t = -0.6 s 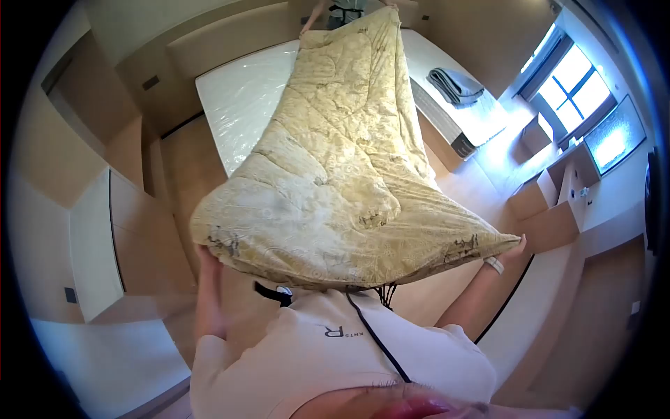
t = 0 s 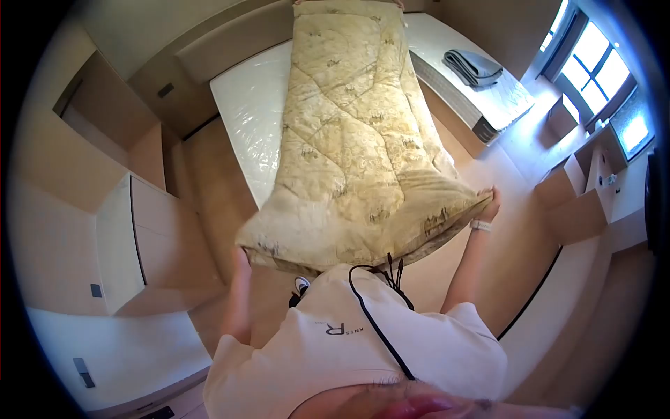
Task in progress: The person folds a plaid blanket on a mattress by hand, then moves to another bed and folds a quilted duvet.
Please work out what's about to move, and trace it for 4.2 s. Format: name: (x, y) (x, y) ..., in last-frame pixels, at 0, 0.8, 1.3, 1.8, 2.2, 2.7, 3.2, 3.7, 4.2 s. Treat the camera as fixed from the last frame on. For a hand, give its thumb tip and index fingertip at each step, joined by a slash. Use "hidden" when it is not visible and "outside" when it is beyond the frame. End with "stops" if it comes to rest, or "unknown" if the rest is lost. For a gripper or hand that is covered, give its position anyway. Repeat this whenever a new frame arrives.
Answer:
yellow quilted duvet: (351, 147) (358, 129) (303, 172) (313, 193) (368, 228) (419, 231) (407, 235) (381, 210) (367, 155)
left hand: (240, 241)/(247, 236) (356, 242)/(350, 238) (317, 277)/(298, 256) (286, 278)/(290, 270) (319, 308)/(314, 292) (366, 327)/(360, 312) (349, 315)/(346, 306) (341, 316)/(339, 310) (333, 232)/(329, 229)
right hand: (494, 189)/(488, 194) (355, 256)/(350, 222) (313, 234)/(314, 220) (311, 272)/(317, 267) (367, 330)/(374, 323) (402, 354)/(408, 345) (446, 320)/(448, 315) (435, 286)/(429, 281) (443, 208)/(433, 206)

